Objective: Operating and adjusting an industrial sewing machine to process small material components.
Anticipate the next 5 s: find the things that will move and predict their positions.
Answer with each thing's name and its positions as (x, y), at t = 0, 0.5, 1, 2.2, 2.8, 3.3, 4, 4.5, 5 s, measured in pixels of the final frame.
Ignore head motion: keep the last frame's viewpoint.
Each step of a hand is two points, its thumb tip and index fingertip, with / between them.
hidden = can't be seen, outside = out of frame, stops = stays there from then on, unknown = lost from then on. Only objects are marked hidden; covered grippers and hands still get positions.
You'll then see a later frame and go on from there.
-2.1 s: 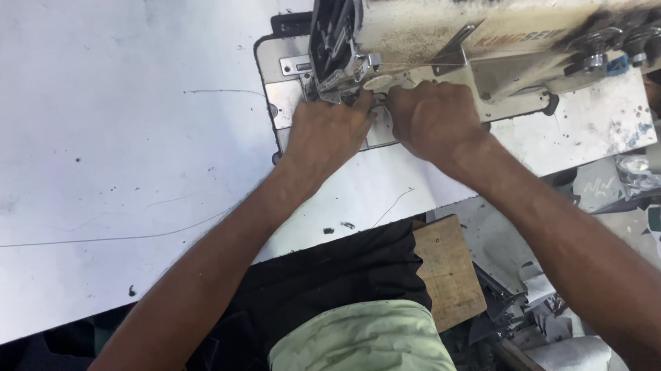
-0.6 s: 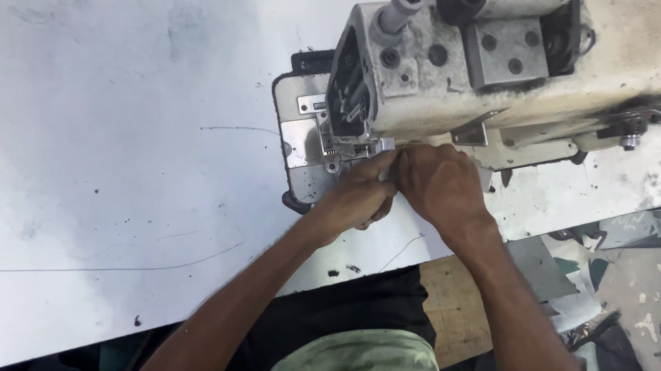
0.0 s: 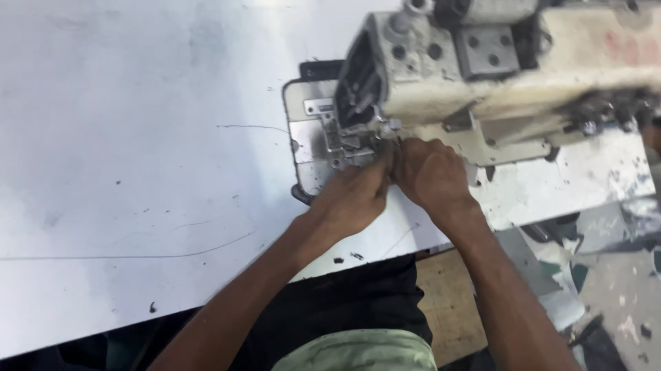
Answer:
small metal tool: hidden (398, 146) (394, 146) (396, 142) (403, 141) (404, 144) (403, 149) (395, 150) (412, 141)
left hand: (378, 187)/(388, 143) (365, 156)/(387, 136) (383, 157)/(384, 138) stops
right hand: (398, 154)/(409, 162) (401, 156)/(408, 167) (401, 158)/(410, 161) (384, 147)/(405, 132) (387, 149)/(403, 127) (381, 151)/(414, 140) (387, 152)/(414, 127) (391, 153)/(406, 141) (400, 144)/(398, 147)

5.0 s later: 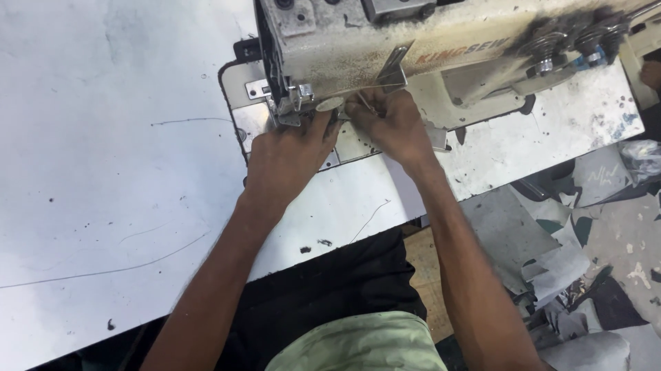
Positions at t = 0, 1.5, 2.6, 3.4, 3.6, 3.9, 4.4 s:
small metal tool: (366, 102) (353, 118) (363, 120) (358, 100) (362, 101) (355, 98) (360, 110)
right hand: (352, 107)/(352, 111) (360, 124)/(351, 103) (367, 126)/(361, 104) (347, 113)/(366, 91) (352, 113)/(366, 103) (347, 116)/(363, 109) (351, 121)/(359, 104)

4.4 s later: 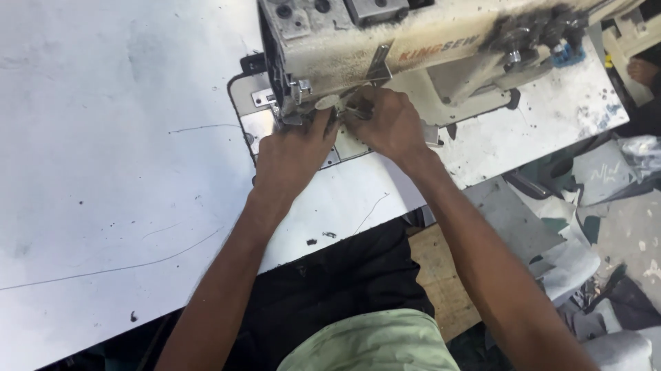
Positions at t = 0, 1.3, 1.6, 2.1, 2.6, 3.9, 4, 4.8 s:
small metal tool: (357, 112) (344, 134) (352, 119) (353, 112) hidden hidden hidden hidden
left hand: (334, 127)/(325, 104) (332, 121)/(326, 102) (333, 122)/(327, 100) (335, 123)/(329, 97) (340, 123)/(333, 102) (341, 131)/(347, 105) (340, 127)/(348, 103) (329, 124)/(343, 99)
right hand: (348, 123)/(356, 107) (346, 134)/(348, 113) (343, 121)/(353, 104) (342, 118)/(362, 91) (344, 110)/(356, 73) (360, 118)/(389, 123) (361, 117)/(385, 114) (363, 115)/(379, 102)

